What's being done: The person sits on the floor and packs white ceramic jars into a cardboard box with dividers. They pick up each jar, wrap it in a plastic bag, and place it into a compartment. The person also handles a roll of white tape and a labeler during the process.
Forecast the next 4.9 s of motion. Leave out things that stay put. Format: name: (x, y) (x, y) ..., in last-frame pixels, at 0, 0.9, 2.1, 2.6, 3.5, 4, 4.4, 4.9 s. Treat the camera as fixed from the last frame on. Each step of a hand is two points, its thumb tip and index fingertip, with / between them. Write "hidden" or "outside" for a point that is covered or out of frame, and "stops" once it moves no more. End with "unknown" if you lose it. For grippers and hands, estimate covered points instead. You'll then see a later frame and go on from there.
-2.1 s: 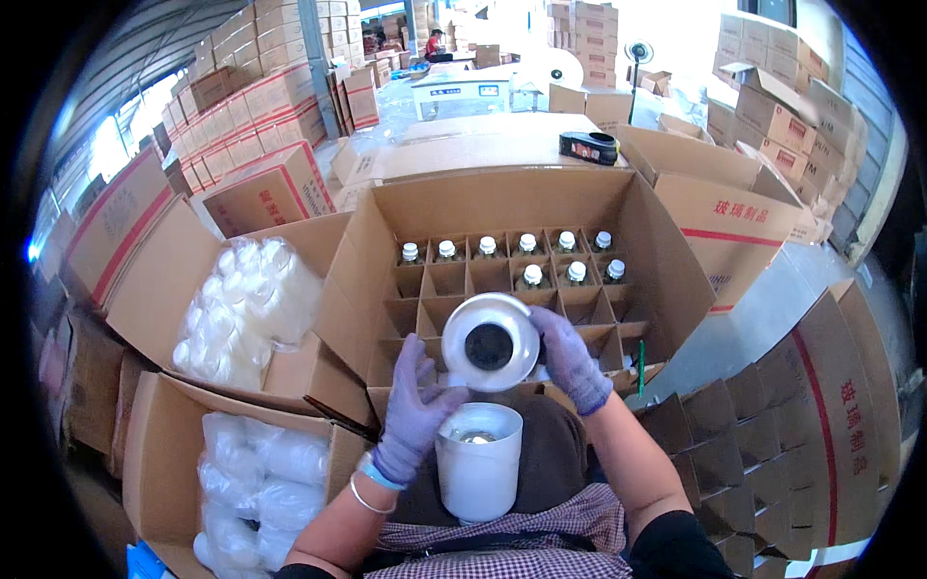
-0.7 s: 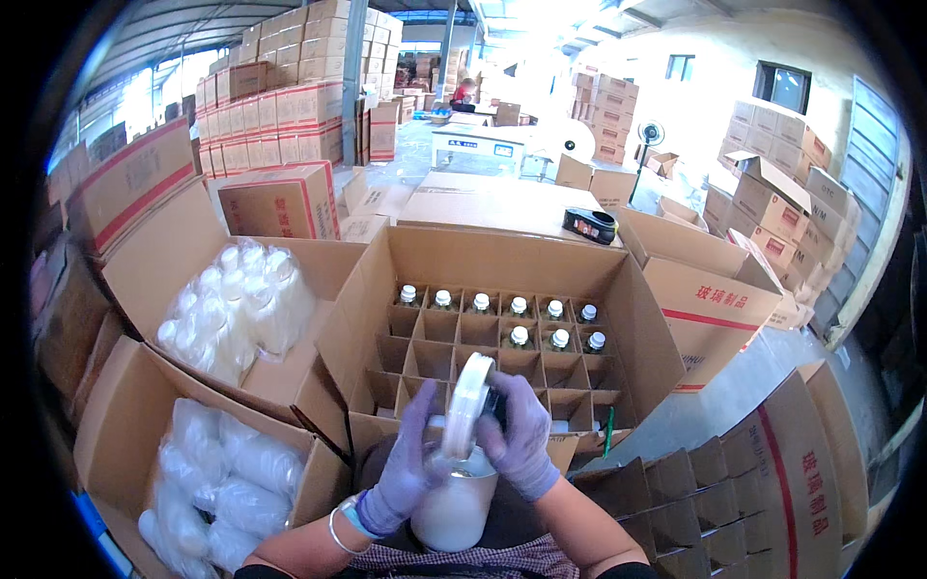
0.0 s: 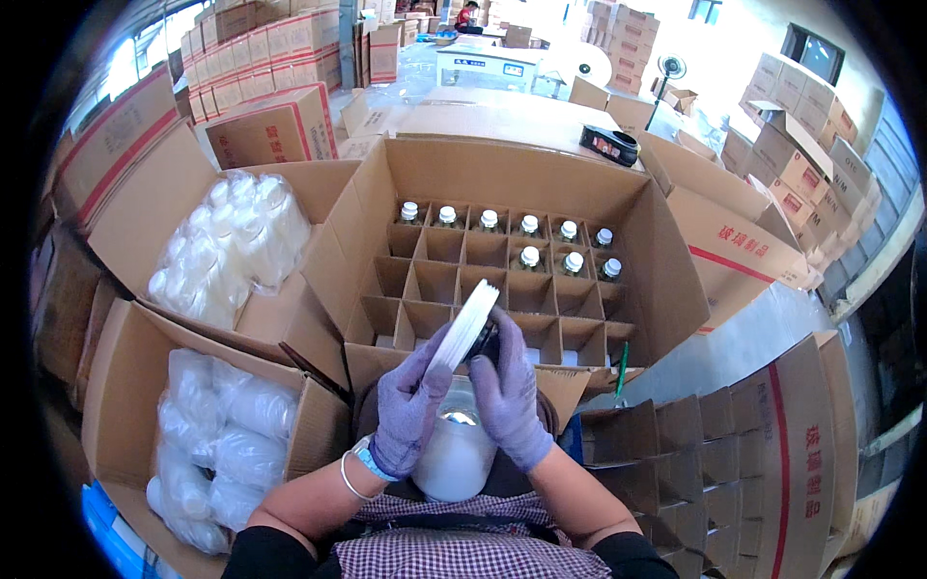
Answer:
white thermos jug with handle: (455, 449) (449, 454) (406, 508) (440, 495) (485, 476) (471, 464) (451, 486) (452, 496)
white thermos base with black center: (462, 336) (463, 388) (431, 480) (455, 479) (497, 441) (498, 431) (494, 486) (494, 510)
green-handled pronged tool: (623, 368) (623, 368) (623, 368) (623, 368) (623, 368) (628, 361) (619, 418) (535, 518)
left hand: (455, 378)/(453, 336) (441, 419)/(456, 408) (474, 445)/(484, 420) (409, 498)/(429, 464) (457, 509)/(433, 448) (434, 485)/(433, 433) (414, 484)/(445, 450) (413, 496)/(454, 462)
right hand: (481, 354)/(493, 310) (488, 422)/(470, 401) (436, 557)/(389, 528) (454, 533)/(412, 476) (474, 465)/(463, 416) (613, 355)/(620, 368) (605, 422)/(595, 410) (543, 519)/(524, 511)

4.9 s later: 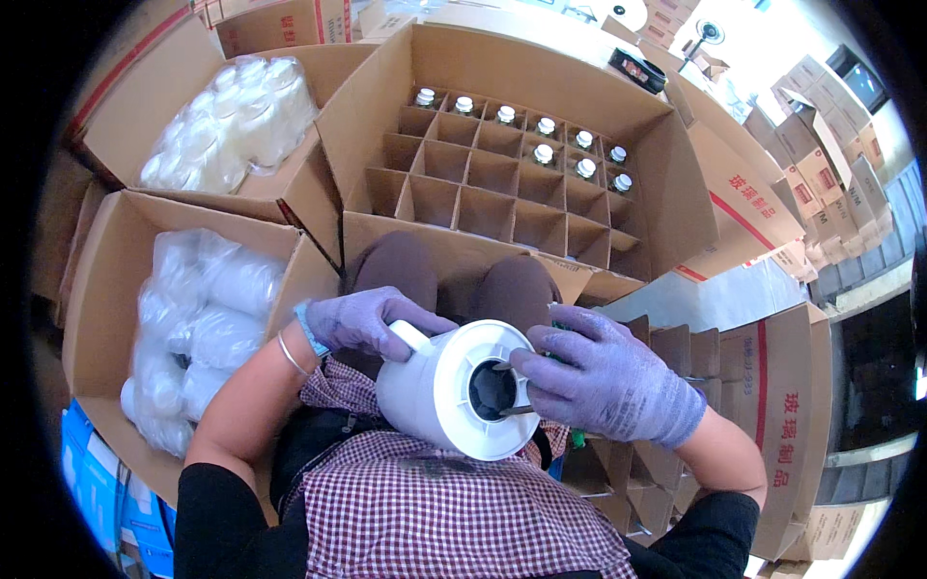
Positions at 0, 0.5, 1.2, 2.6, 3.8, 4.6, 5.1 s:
white thermos jug with handle: (432, 394) (465, 373) (525, 320) (448, 338) (443, 346) (464, 282) (439, 306)
white thermos base with black center: (491, 389) (514, 342) hidden hidden hidden hidden hidden
white thermos cup cap: hidden hidden hidden (222, 332) (344, 350) (437, 373) (418, 367)
green-handled pronged tool: (547, 388) (544, 314) hidden (630, 284) stops
clear plastic bag: hidden hidden (244, 469) hidden hidden (269, 477) (207, 208)
left hand: (406, 363)/(450, 334) (438, 376)/(430, 323) (221, 426)/(209, 431) (204, 344)/(197, 294) (345, 354)/(349, 308) (270, 485)/(265, 475) (153, 224)/(172, 181)
right hand: (546, 402)/(529, 387) (524, 339)/(537, 315) (636, 272)/(644, 264) (447, 335)/(454, 301) (433, 366)/(445, 333) (437, 359)/(417, 357) (387, 281)/(368, 221)

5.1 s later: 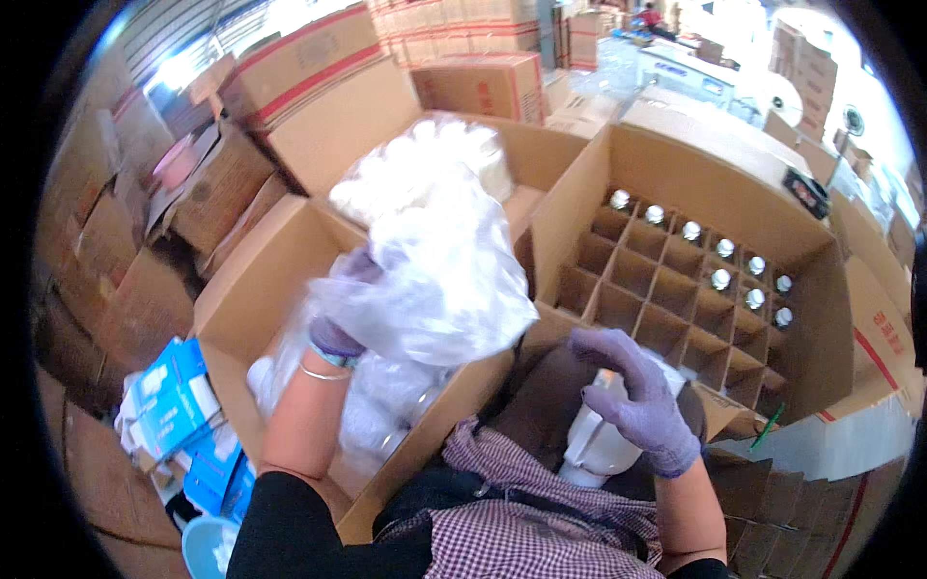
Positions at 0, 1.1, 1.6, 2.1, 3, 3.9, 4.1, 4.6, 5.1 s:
white thermos jug with handle: (611, 424) (617, 417) (643, 416) (643, 416) (620, 408) hidden hidden hidden hidden
white thermos cup cap: (582, 476) (582, 472) (604, 483) (633, 495) hidden hidden hidden hidden hidden
clear plastic bag: (435, 282) (353, 479) (633, 216) (725, 248) (622, 405) hidden outside hidden hidden
left hand: (369, 269)/(392, 233) (410, 439)/(416, 432) (518, 39)/(579, 40) (684, 284)/(661, 200) (554, 451)/(551, 415) (621, 414)/(624, 405) (574, 338)/(572, 330) (476, 324)/(478, 308) (367, 410)/(348, 409)
right hand: (582, 398)/(580, 341) (633, 436)/(640, 376) (544, 473)/(604, 403) (709, 272)/(720, 256) (603, 495)/(614, 474) unknown

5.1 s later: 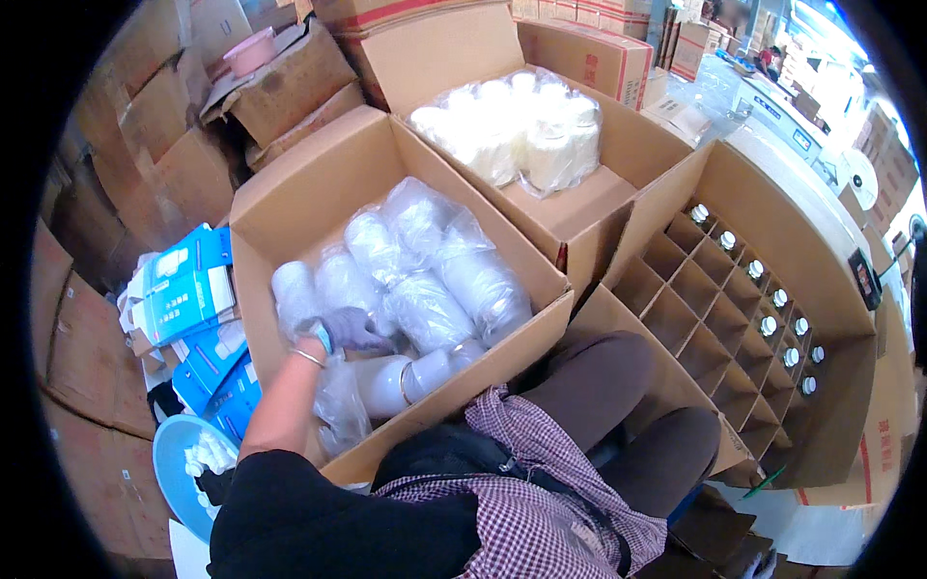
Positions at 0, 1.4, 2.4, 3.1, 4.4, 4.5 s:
second white thermos jug with handle: (388, 385) (577, 442) (624, 399) (663, 403) (714, 452) (737, 463)
second white thermos cup cap: (442, 369) (667, 502) (767, 404) stops
second white thermos base with black center: hidden hidden (652, 371) (668, 380) (715, 327) (717, 349)
left hand: (388, 347)/(366, 340) (616, 445)/(654, 373) (635, 431)/(631, 394) (656, 458)/(659, 404) (705, 353)/(693, 335) (698, 376)/(703, 352)
right hand: (760, 551)/(772, 549) (683, 523)/(705, 486) (725, 453)/(705, 434) (715, 457)/(738, 440) (765, 551)/(794, 524) (769, 550)/(785, 534)

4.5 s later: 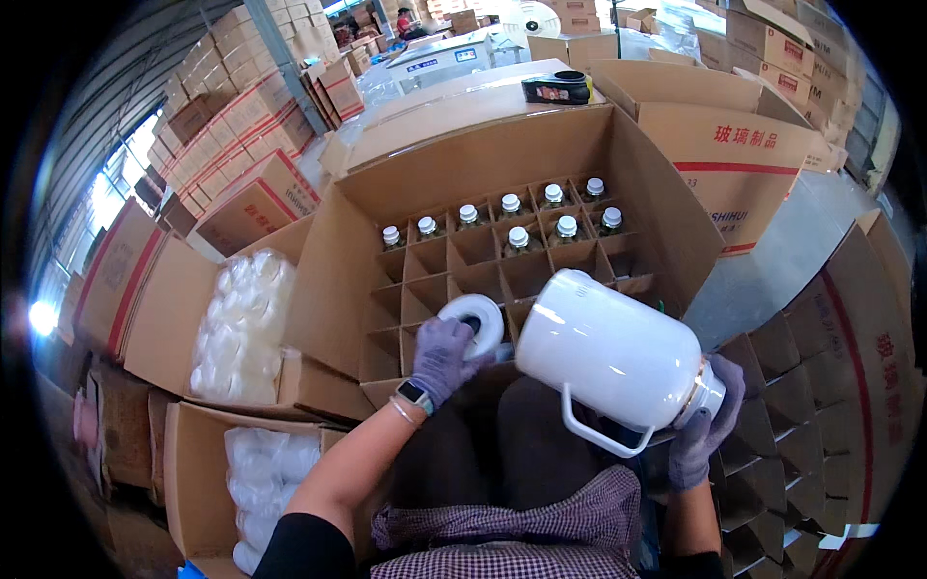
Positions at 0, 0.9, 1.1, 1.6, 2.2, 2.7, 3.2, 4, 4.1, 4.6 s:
second white thermos jug with handle: (611, 355) (655, 364) (602, 387) (491, 481) (410, 523) (388, 515) (391, 501) (375, 432) (377, 435) (465, 458)
second white thermos cup cap: (571, 276) (571, 276) (571, 276) (571, 276) (571, 276) (571, 276) (571, 276) (469, 439) (492, 440) hidden
silver glass liner with white stopper: (517, 242) (460, 232) (382, 391) (423, 520) (470, 571) (458, 524) (426, 529) (444, 481) (446, 473) (456, 446)
left hand: (488, 355)/(469, 338) (444, 259)/(429, 211) (415, 410)/(341, 281) (427, 552)/(410, 515) (405, 510)/(387, 440) (393, 519)/(386, 458) (364, 502)/(368, 456) (325, 465)/(334, 435) (329, 485)/(324, 453) (447, 476)/(433, 460)
right hand: (700, 413)/(715, 362) (748, 384)/(734, 359) (716, 376)/(688, 351) (545, 415)/(534, 409) outside/(398, 550) outside/(411, 498) outside/(368, 523) (478, 453)/(460, 397) (491, 427)/(485, 410) (489, 357)/(477, 330)

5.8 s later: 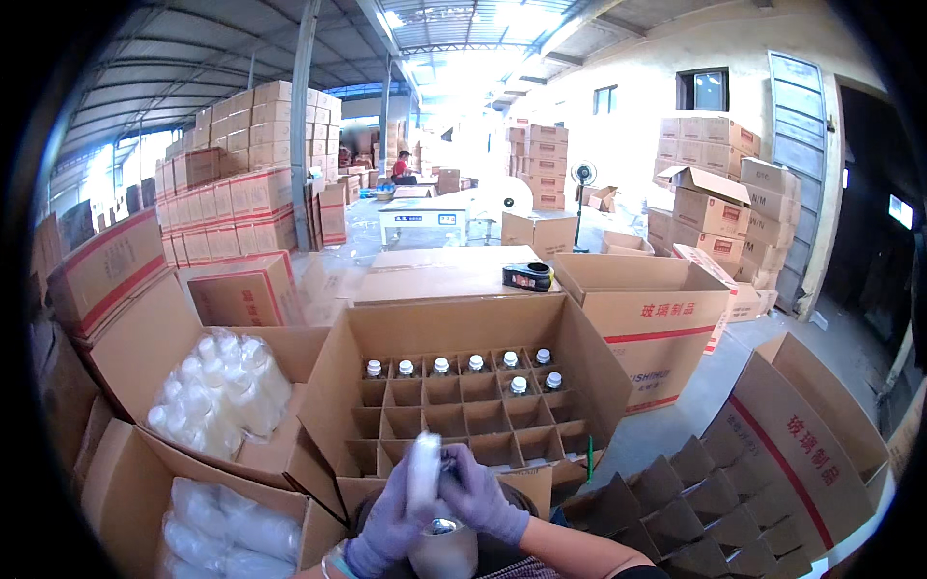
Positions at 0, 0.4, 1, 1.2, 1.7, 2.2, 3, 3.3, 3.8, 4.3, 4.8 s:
green-handled pronged tool: (589, 457) (589, 457) (589, 457) (589, 457) (589, 457) (589, 457) (589, 457) (589, 457) (589, 457) (623, 430) outside
second white thermos jug with handle: (443, 550) (443, 550) (443, 550) (442, 544) (434, 537) (434, 530) (456, 559) (460, 555) (469, 547) (460, 543) (457, 573)
second white thermos base with black center: (424, 475) (445, 476) (438, 502) (438, 506) (427, 494) (429, 494) (458, 505) (469, 509) (481, 515) (475, 518) (491, 562)
left hand: (447, 512)/(435, 456) (479, 533)/(459, 471) (452, 563)/(451, 516) (445, 545)/(442, 515) (427, 514)/(430, 507) (384, 506)/(372, 493) outside/(441, 534) outside/(451, 532) (451, 575)/(427, 536) (432, 555)/(434, 523) (425, 568)/(453, 539)
right hand: (435, 484)/(439, 456) (445, 500)/(443, 461) (468, 481)/(457, 464) (475, 510)/(458, 492) (457, 500)/(443, 499) (457, 531)/(442, 505) (459, 554)/(434, 516) (457, 539)/(439, 511) (481, 486)/(479, 467) (607, 436)/(609, 435) (524, 568)/(505, 566)

